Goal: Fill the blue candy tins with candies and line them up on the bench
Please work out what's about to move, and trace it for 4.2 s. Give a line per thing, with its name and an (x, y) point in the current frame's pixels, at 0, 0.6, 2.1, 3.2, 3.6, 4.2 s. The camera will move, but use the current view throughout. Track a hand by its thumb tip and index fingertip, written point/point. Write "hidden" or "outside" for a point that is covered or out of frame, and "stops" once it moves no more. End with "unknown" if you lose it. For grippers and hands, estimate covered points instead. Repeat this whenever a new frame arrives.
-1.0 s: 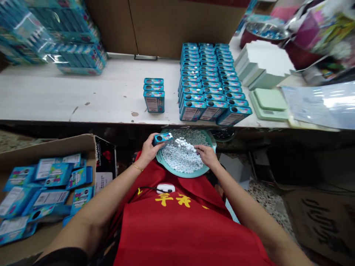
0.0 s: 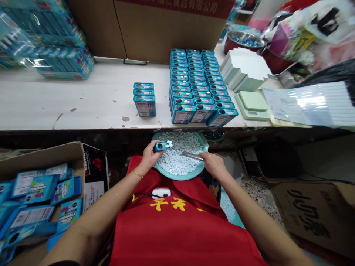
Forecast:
metal scoop: (192, 156) (179, 149) (177, 147) (187, 146) (182, 147) (176, 149)
blue candy tin: (163, 146) (154, 142) (153, 145) (164, 148) stops
left hand: (164, 151)/(161, 143) (158, 148)/(153, 140) (157, 149)/(151, 141) (168, 153)/(163, 145) stops
right hand: (204, 159)/(197, 157) (189, 153)/(185, 151) (186, 151)/(182, 150) (203, 148)/(196, 146) (199, 150)/(191, 146) (192, 151)/(185, 147)

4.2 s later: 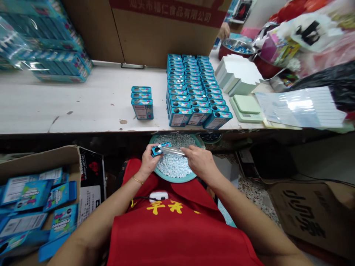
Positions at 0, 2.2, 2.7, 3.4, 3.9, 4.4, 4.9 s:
metal scoop: (173, 151) hidden hidden (174, 167) (173, 167) (174, 166) (186, 157)
blue candy tin: (161, 149) (157, 74) (158, 77) stops
row of three blue candy tins: (142, 101) (157, 58) (159, 63) stops
blue candy tin: hidden hidden hidden (55, 242) (56, 234) (79, 209) (145, 169)
left hand: (162, 154)/(159, 146) (157, 78)/(161, 59) (143, 89)/(135, 68) (60, 240)/(72, 217) (49, 228)/(50, 218) (58, 222)/(69, 201) (141, 168)/(144, 161)

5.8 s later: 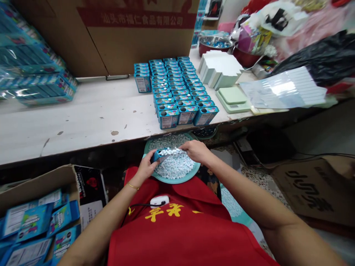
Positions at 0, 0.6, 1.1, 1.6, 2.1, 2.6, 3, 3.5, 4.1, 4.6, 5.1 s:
metal scoop: (174, 151) (184, 151) (170, 157) (175, 151) (187, 154) (170, 153) (172, 152) (178, 152) (168, 156) (171, 152) (174, 148)
blue candy tin: (158, 155) (158, 154) (147, 155) (160, 153) (156, 153) (148, 153) (158, 154) (159, 155) (147, 153) (159, 154) (156, 156)
left hand: (159, 161)/(158, 151) (155, 160)/(153, 151) (146, 161)/(142, 152) (158, 159)/(157, 150) (152, 160)/(151, 151) (147, 160)/(142, 151) (158, 160)/(157, 151) (156, 162)/(156, 152) (146, 160)/(141, 151) (156, 161)/(156, 151) (154, 162)/(153, 153)
right hand: (187, 151)/(180, 152) (197, 151)/(192, 152) (179, 157)/(175, 155) (187, 150)/(181, 152) (197, 154)/(191, 154) (180, 155)/(175, 154) (187, 150)/(180, 152) (194, 152)/(187, 152) (178, 158)/(174, 156) (185, 151)/(179, 154) (189, 148)/(183, 148)

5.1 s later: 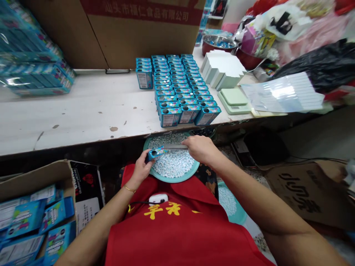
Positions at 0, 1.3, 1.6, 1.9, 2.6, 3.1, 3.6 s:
metal scoop: (175, 147) (188, 144) (187, 155) (173, 160) (172, 154) (184, 145) (181, 160)
blue candy tin: (156, 154) (147, 140) (137, 119) (146, 142) (159, 153) (149, 135) (130, 111)
left hand: (154, 160)/(152, 151) (142, 147)/(139, 136) (133, 127)/(130, 116) (138, 149)/(139, 138) (153, 161)/(155, 150) (143, 144)/(141, 132) (108, 130)/(96, 118)
right hand: (190, 147)/(184, 147) (204, 149)/(196, 146) (199, 158)/(192, 156) (180, 159)/(175, 159) (186, 155)/(179, 156) (200, 151)/(191, 148) (190, 166)/(188, 162)

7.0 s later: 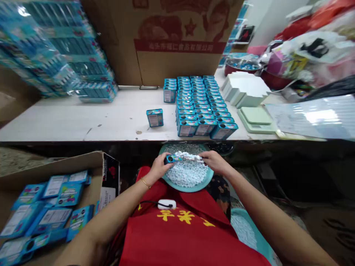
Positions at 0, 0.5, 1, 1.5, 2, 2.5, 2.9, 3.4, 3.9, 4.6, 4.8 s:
metal scoop: (191, 157) (185, 159) (195, 159) (186, 166) (184, 157) (185, 158) (182, 163) (185, 158) (181, 158) (179, 162) (184, 159)
blue candy tin: (172, 159) (178, 160) (174, 158) (161, 154) (172, 157) (173, 158) (162, 154) (168, 157) (172, 158) (162, 155) (164, 155)
left hand: (173, 163)/(171, 155) (176, 164)/(176, 157) (173, 162)/(173, 155) (161, 158)/(158, 151) (172, 162)/(172, 155) (172, 162)/(171, 155) (164, 159)/(161, 152) (169, 160)/(167, 153) (171, 163)/(172, 156) (163, 160)/(160, 153) (165, 159)/(161, 152)
right hand: (202, 160)/(195, 162) (195, 156)/(192, 156) (211, 161)/(204, 162) (188, 165)/(184, 164) (197, 158)/(191, 160) (197, 158)/(194, 160) (187, 166)/(182, 165) (196, 159)/(191, 159) (191, 158)/(188, 161) (188, 164)/(185, 164) (194, 162)/(190, 161)

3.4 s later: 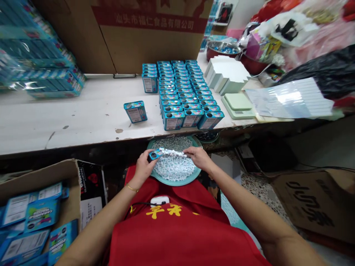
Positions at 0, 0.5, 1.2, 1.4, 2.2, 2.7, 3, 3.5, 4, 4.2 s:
metal scoop: (174, 153) (169, 155) (168, 158) (172, 154) (177, 150) (175, 150) (170, 151) (188, 152) (187, 157) (186, 160)
blue candy tin: (135, 112) (135, 112) (135, 112) (135, 112) (135, 112) (135, 112) (135, 112) (135, 112) (135, 112) (142, 93)
blue candy tin: (155, 155) (160, 156) (149, 154) (150, 155) (157, 156) (156, 156) (152, 153) (141, 133) (135, 118) (141, 107)
left hand: (156, 159)/(154, 151) (160, 161)/(159, 153) (150, 159)/(146, 152) (152, 158)/(148, 151) (158, 161)/(155, 153) (157, 160)/(153, 152) (154, 158)/(151, 149) (139, 137)/(138, 126) (134, 121)/(122, 103) (140, 105)/(137, 95)
right hand: (186, 153)/(181, 153) (179, 154)/(177, 157) (178, 158)/(174, 158) (183, 156)/(179, 155) (191, 151)/(185, 150) (187, 152)/(182, 150) (184, 154)/(178, 151) (202, 156)/(195, 152) (200, 160)/(192, 158) (199, 163)/(190, 161)

